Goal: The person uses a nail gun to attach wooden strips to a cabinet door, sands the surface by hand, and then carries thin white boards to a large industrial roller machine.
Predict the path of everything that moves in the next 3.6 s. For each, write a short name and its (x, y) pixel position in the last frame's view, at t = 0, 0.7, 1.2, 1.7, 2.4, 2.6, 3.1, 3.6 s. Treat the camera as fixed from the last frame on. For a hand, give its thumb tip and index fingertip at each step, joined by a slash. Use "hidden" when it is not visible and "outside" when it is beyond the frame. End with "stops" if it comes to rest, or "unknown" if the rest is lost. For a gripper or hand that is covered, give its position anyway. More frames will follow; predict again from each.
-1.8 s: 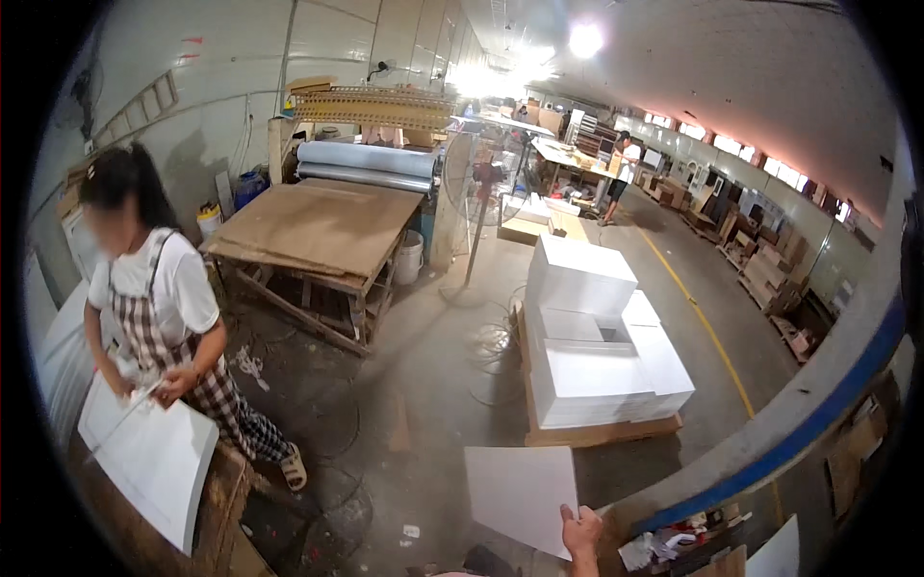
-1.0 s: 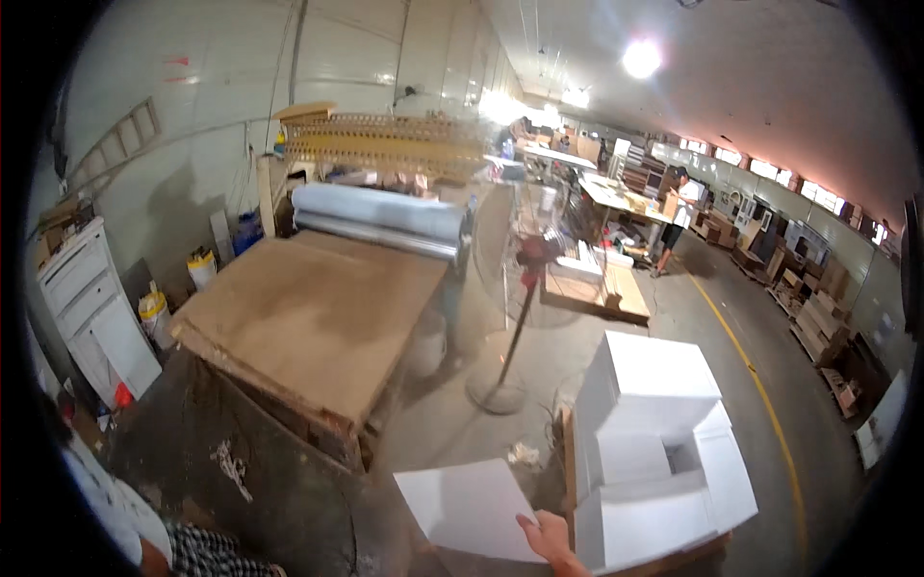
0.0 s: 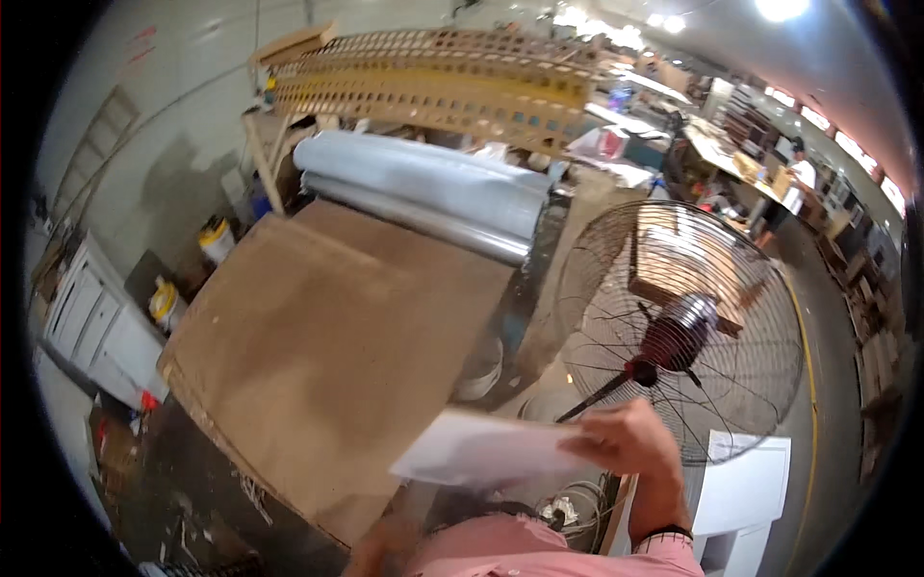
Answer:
thin white board: (494, 452) (446, 291) (436, 271) stops
left hand: (423, 524)/(423, 517) (406, 420)/(402, 419) (403, 432)/(399, 434) (420, 419)/(417, 424) (431, 415)/(428, 411) (447, 410)/(440, 419) (430, 417)/(430, 416) (434, 417)/(433, 414)
right hand: (567, 444)/(583, 439) (508, 312)/(510, 321) (488, 283)/(495, 295) (492, 410)/(504, 412) (515, 433)/(514, 438) (503, 434)/(508, 437) (501, 416)/(503, 417) (516, 417)/(515, 421)

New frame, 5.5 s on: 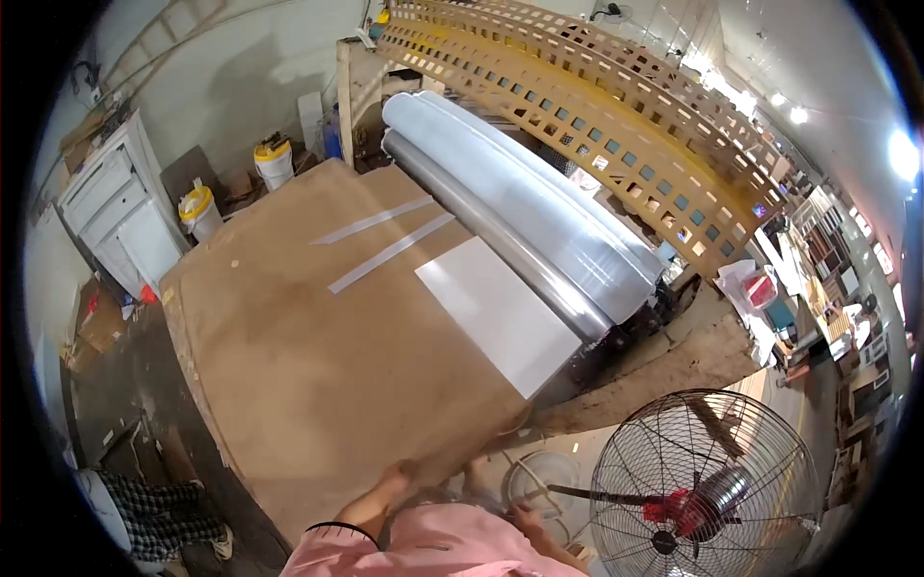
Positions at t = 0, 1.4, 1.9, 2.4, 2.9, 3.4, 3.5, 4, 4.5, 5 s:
narrow white strip: hidden hidden hidden hidden hidden hidden hidden (547, 244) (547, 244) (548, 316)
left hand: (416, 466)/(417, 463) (417, 468)/(419, 466) (422, 469)/(424, 467) (422, 468)/(427, 470) (415, 468)/(417, 472) (397, 471)/(402, 478) (397, 470)/(401, 478) (387, 480)/(394, 489) (471, 316)/(471, 299) (518, 353)/(523, 326)
right hand: (510, 504)/(508, 507) (515, 503)/(516, 504) (514, 481)/(510, 479) (495, 471)/(494, 469) (498, 476)/(495, 476) (500, 436)/(500, 437) (505, 424)/(502, 429) (526, 405)/(511, 416) unknown

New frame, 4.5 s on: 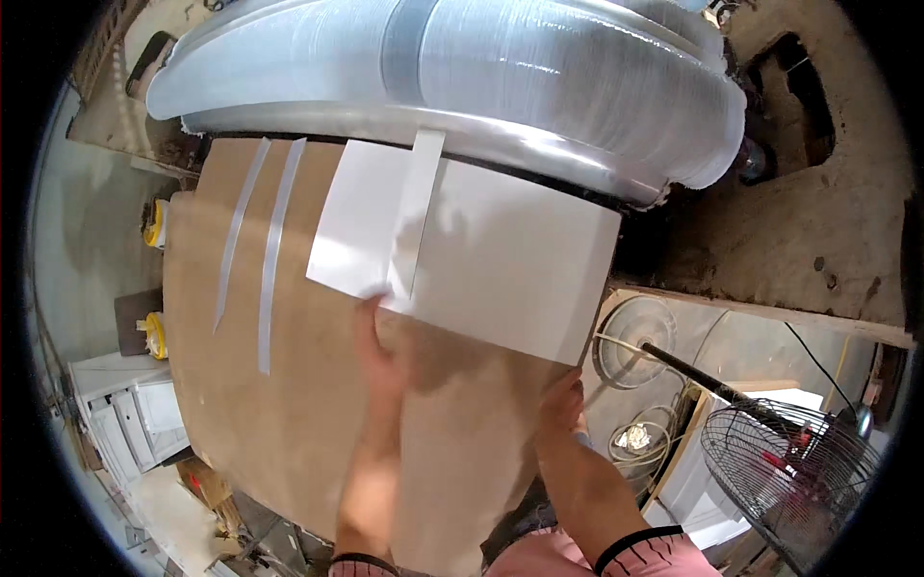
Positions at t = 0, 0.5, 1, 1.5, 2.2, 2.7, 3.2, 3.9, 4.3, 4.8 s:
narrow white strip: (414, 216) (535, 258) (598, 280) (586, 287) stops
narrow white strip: hidden hidden hidden (383, 151) (384, 230) (552, 283) stops
narrow white strip: hidden hidden hidden hidden hidden hidden (355, 150) (365, 233) (519, 266) (529, 268)
left hand: (408, 323)/(386, 298) (519, 297)/(500, 250) (592, 302)/(573, 260) (583, 317)/(567, 281) (395, 250)/(346, 230) (531, 308)/(513, 276) (553, 297)/(533, 266) (375, 260)/(343, 236) (498, 286)/(479, 255) (524, 287)/(504, 256)

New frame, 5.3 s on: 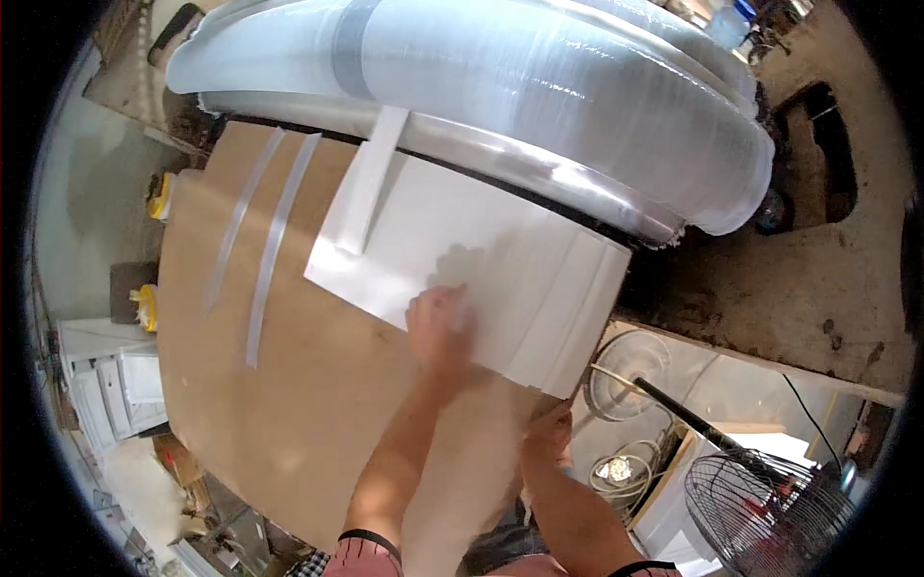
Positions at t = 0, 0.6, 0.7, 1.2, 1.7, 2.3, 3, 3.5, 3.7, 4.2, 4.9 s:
narrow white strip: (370, 180) (424, 247) (465, 257) (499, 278) stops
narrow white strip: hidden hidden hidden hidden (353, 150) (357, 213) (464, 268) stops
narrow white strip: hidden hidden hidden hidden hidden hidden hidden (382, 154) (382, 154) (369, 225) (439, 249)
left hand: (468, 307)/(457, 281) (430, 292)/(405, 265) (460, 304)/(439, 271) (492, 309)/(476, 274) (489, 309)/(471, 274) (376, 267)/(352, 238) (448, 317)/(436, 282) (456, 317)/(443, 282) (442, 316)/(429, 284) (370, 270)/(345, 242) (429, 298)/(411, 266)

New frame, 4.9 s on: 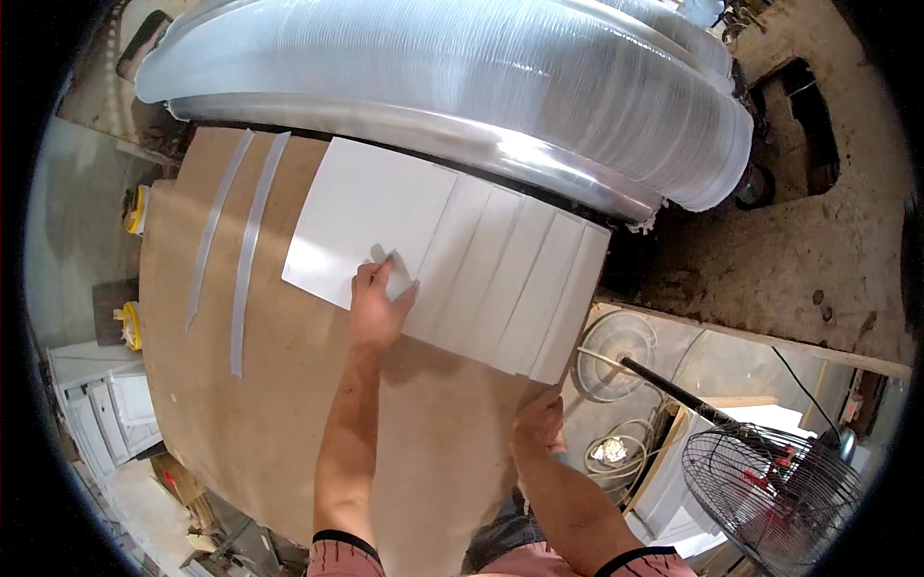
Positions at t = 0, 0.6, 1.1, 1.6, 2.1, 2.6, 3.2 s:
narrow grey strip: hidden (326, 125) (326, 125) (362, 227) (390, 225) stops
left hand: (411, 292)/(390, 261) (414, 290)/(393, 259) (334, 259)/(306, 237) (352, 280)/(330, 255) (382, 279)/(361, 253) (377, 273)/(354, 252) (379, 268)/(353, 248)

